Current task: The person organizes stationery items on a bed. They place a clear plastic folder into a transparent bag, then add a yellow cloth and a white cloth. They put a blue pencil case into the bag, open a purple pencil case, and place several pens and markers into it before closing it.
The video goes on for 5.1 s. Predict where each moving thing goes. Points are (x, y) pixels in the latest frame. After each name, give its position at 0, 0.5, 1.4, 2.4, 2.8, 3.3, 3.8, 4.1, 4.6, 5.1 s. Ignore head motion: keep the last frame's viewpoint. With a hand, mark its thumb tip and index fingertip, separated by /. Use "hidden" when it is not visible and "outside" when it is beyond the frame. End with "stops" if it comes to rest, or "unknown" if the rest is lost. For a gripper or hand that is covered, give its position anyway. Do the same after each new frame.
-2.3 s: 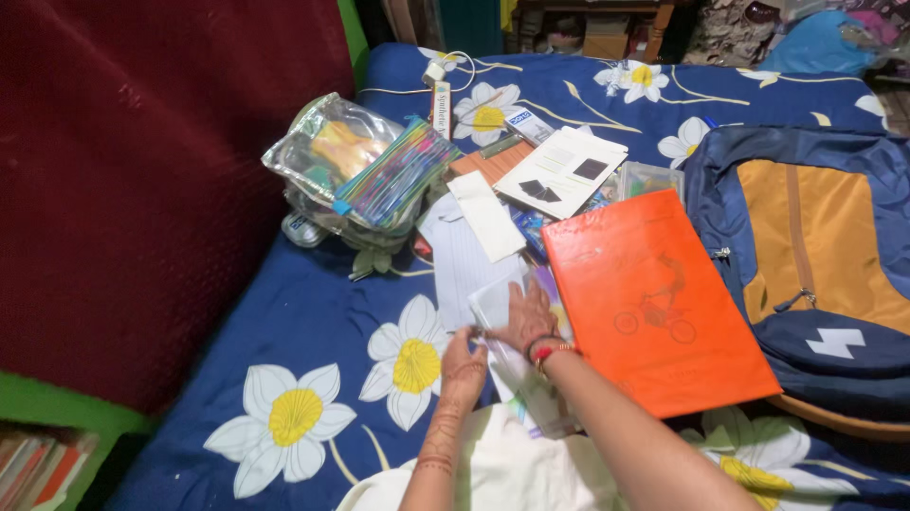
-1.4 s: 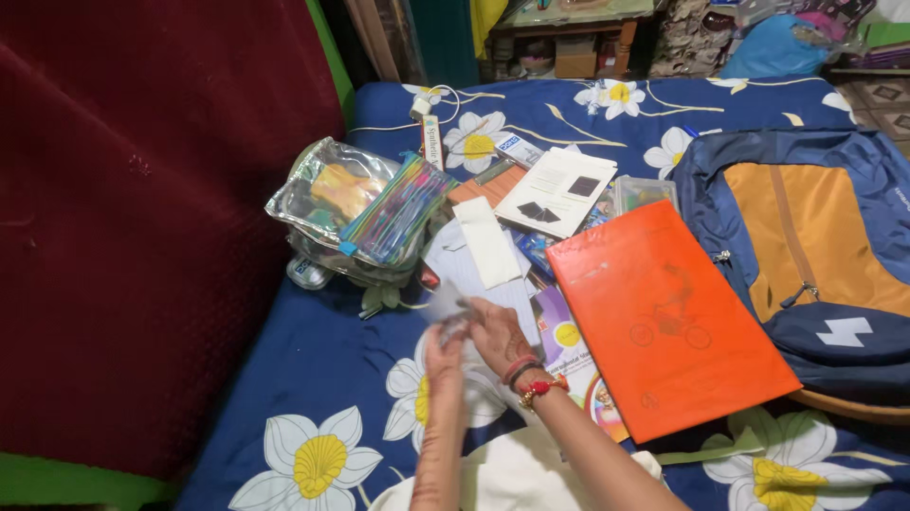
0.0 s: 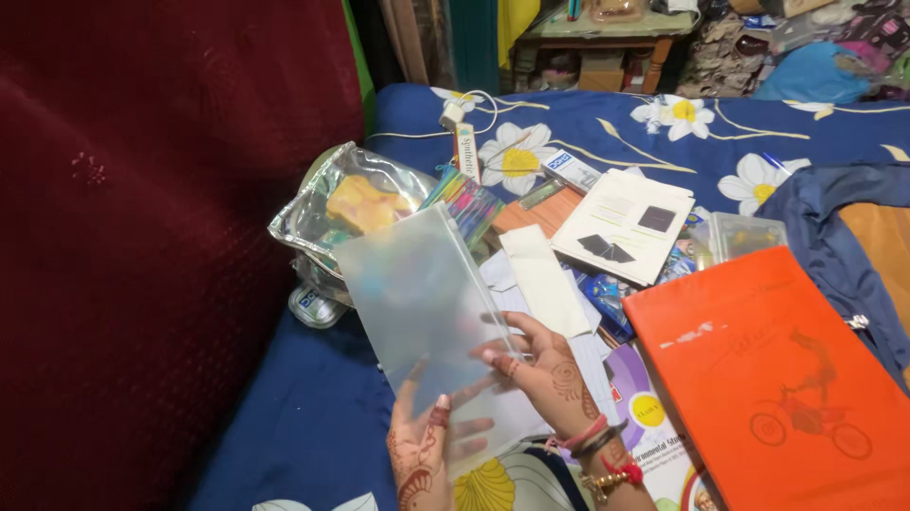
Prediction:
frosted plastic folder: (434, 334) (398, 353) (344, 369) (349, 410) (357, 407) (345, 413) (348, 396) (381, 413) (406, 407) (521, 321)
transparent zip bag: (348, 220) (348, 220) (365, 227) (340, 366) (343, 378) (343, 378) (343, 378) (343, 378) (343, 378) (360, 374)
rainbow striped pen pouch: (466, 207) (466, 207) (425, 233) (434, 337) (440, 324) (448, 346) (543, 334) (542, 355) (551, 351) (551, 351)
yellow Winnie the Pooh case: (367, 204) (367, 204) (367, 204) (338, 372) (363, 398) stops
left hand: (443, 392)/(420, 360) (406, 398)/(384, 377) (374, 416)/(346, 405) (378, 472)/(353, 437) (384, 451)/(364, 434) (385, 453)/(372, 444) (398, 467)/(359, 425) (400, 470)/(360, 440) (410, 455)/(334, 417) (381, 450)/(353, 439)
right hand: (489, 354)/(486, 321) (492, 305)/(489, 292) (416, 310)/(403, 300) (478, 455)/(462, 419) (492, 404)/(493, 346) (499, 380)/(482, 368) (576, 379)/(559, 355) (593, 371)/(602, 362) (550, 355)/(554, 327) (574, 344)/(594, 323)

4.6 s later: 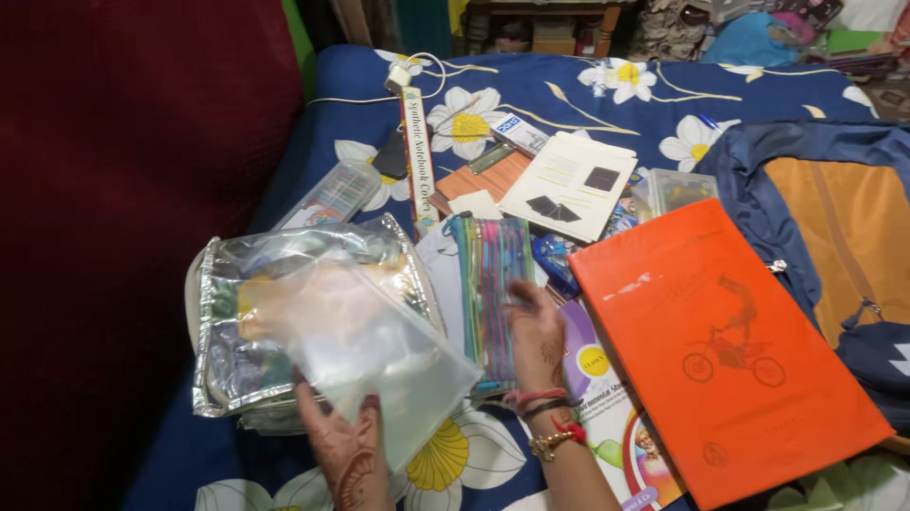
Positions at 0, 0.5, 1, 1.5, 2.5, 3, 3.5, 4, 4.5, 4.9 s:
frosted plastic folder: (373, 358) (480, 278) (517, 276) stops
transparent zip bag: (306, 324) (324, 318) (323, 324) (325, 341) (330, 344) (335, 366) (383, 413) (365, 395) (381, 372) (391, 381)
yellow Winnie the Pooh case: (313, 302) (313, 302) (313, 302) (313, 302) (313, 302) (313, 302) (389, 406) stops
left hand: (375, 393)/(302, 363) (346, 389)/(320, 382) (377, 432)/(352, 406) (389, 444)/(370, 425) (419, 410)/(412, 410) (439, 436)/(425, 442) (517, 484)/(491, 463) (453, 406)/(451, 377) (288, 298)/(270, 295) (277, 291)/(274, 304)
right hand: (507, 304)/(511, 280) (527, 290)/(546, 272) (397, 387)/(407, 334) (436, 382)/(431, 370) (442, 404)/(438, 395) (462, 442)/(464, 432) (495, 319)/(493, 315) (435, 312)/(434, 261) (434, 244)/(447, 266) (433, 251)/(447, 270)

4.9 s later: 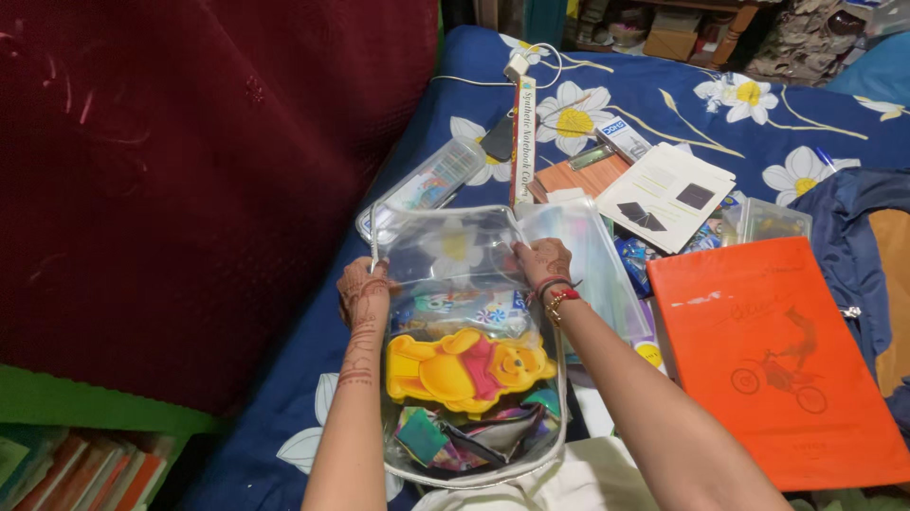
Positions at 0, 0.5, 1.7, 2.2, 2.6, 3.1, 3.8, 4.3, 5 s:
transparent zip bag: (462, 348) (461, 340) (473, 355) (466, 350) (466, 350) (460, 350) (415, 310) (490, 324) (486, 290)
blue and white stationery packet: (458, 311) (460, 299) (474, 286) (570, 285) (580, 302) stops
yellow Winnie the Pooh case: (466, 369) (466, 369) (466, 369) (490, 373) (459, 336) (613, 267) (657, 353) stops
white printed paper: hidden hidden hidden hidden hidden hidden hidden (467, 341) (478, 318)
bunch of pens and markers: hidden hidden hidden hidden hidden (452, 313) (365, 280) (549, 321) (517, 399)
left hand: (384, 258)/(377, 267) (435, 314)/(426, 286) (433, 316)/(397, 293) (477, 417)/(431, 349) (451, 368)/(441, 315) (385, 363)/(357, 357) (433, 285)/(434, 294) (399, 306)/(400, 295) (356, 312)/(370, 319)
right hand: (512, 244)/(520, 262) (469, 311)/(483, 278) (498, 314)/(522, 295) (597, 283)/(625, 279) (486, 377)/(480, 313) (612, 278)/(663, 289) (551, 234)/(478, 253) (578, 288)/(572, 289) (605, 234)/(596, 239)

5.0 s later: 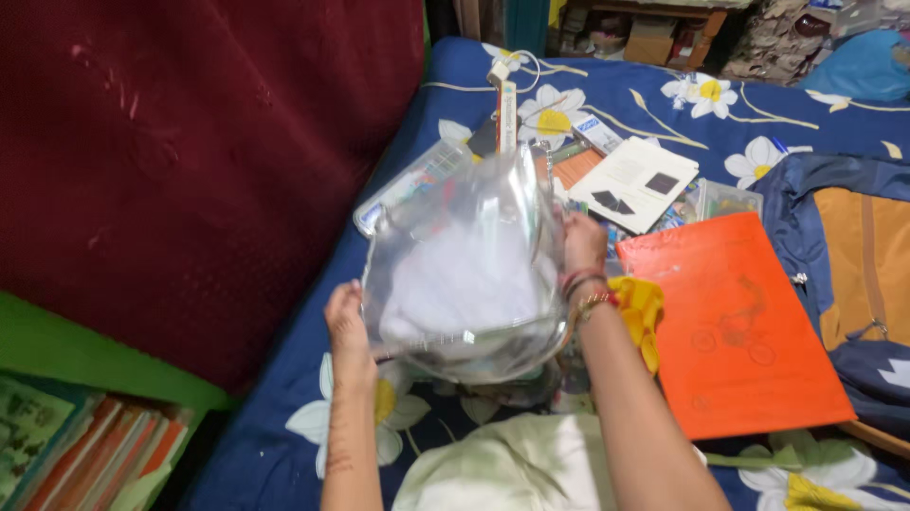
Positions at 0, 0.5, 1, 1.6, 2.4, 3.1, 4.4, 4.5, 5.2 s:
transparent zip bag: (466, 270) (461, 258) (445, 268) (272, 407) (306, 413) (299, 421) (293, 414) (284, 418) (271, 424)
white printed paper: (458, 288) (462, 294) (470, 331) (446, 411) (446, 411) (445, 433) (272, 449) (264, 469) (320, 458)
bunch of pens and markers: (489, 324) (459, 352) stops
left hand: (353, 282)/(365, 290) (345, 277)/(358, 293) (344, 318)/(361, 319) (105, 435)/(78, 421) (226, 414)/(191, 357) (256, 428)/(202, 387) (263, 385)/(242, 368) (267, 383)/(238, 370) (297, 443)/(270, 405)
right hand: (570, 221)/(563, 226) (568, 207)/(554, 210) (499, 226)/(494, 170) (232, 439)/(143, 416) outside/(211, 486) (412, 412)/(420, 390) (275, 373)/(269, 311) (274, 384)/(265, 310) (344, 427)/(330, 380)

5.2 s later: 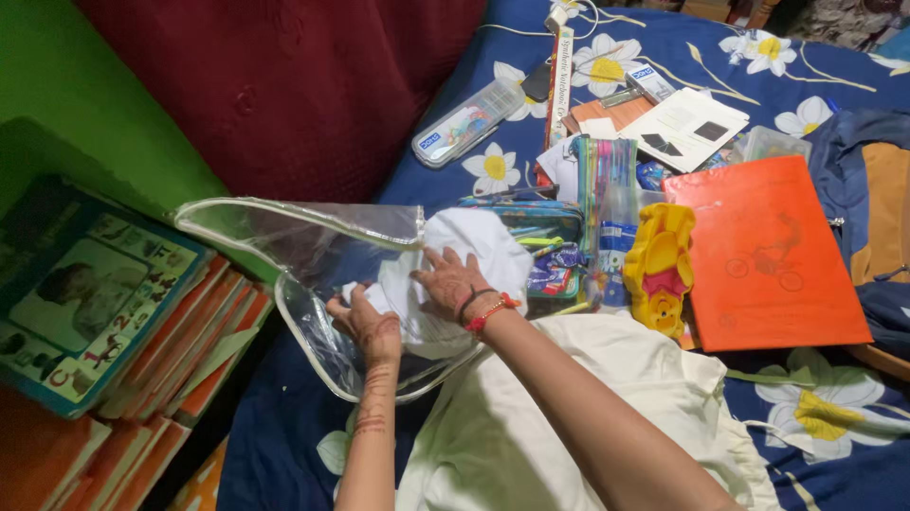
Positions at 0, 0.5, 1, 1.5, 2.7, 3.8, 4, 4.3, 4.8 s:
transparent zip bag: (363, 305) (373, 318) (376, 327) (398, 279) (379, 303) (380, 304) (376, 308) (376, 304) (392, 290)
white printed paper: (452, 280) (436, 299) (436, 305) (434, 281) (423, 284) (382, 290) (371, 283) (371, 285) (387, 253)
left hand: (385, 321)/(365, 287) (360, 320)/(355, 299) (368, 319)/(374, 300) (385, 300)/(342, 259) (332, 277)/(321, 268) (333, 310)/(321, 280) (350, 312)/(328, 282) (375, 316)/(378, 301) (309, 271)/(298, 271)
right hand: (425, 311)/(413, 274) (462, 289)/(450, 242) (423, 255)/(431, 193) (446, 178)/(452, 193) (430, 239)/(442, 223) (446, 251)/(447, 234) (435, 259)/(429, 240) (428, 264)/(427, 233) (420, 215)/(440, 207)

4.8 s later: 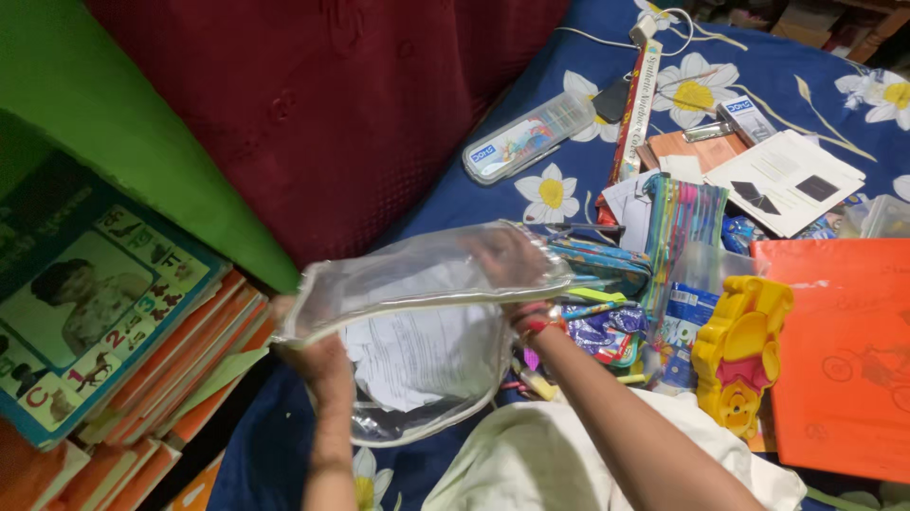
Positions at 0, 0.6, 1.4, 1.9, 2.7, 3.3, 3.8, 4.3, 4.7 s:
white printed paper: (424, 343) (404, 357) (410, 372) (414, 379) (409, 367) (412, 367) (445, 392) (528, 370) (528, 370)
left hand: (328, 301)/(315, 298) (328, 246)/(297, 250) (324, 260)/(317, 260) (353, 284)/(354, 268) (406, 430)/(393, 320) (409, 426)/(396, 319) (481, 331)/(474, 305) (565, 307)/(556, 268) (572, 334)/(571, 291)
right hand: (464, 248)/(487, 238) (474, 226)/(475, 230) (471, 223)/(478, 219) (467, 242)/(462, 230) (479, 362)/(431, 310) (460, 414)/(437, 314) (482, 330)/(466, 286) (599, 297)/(597, 244) (597, 321)/(589, 281)

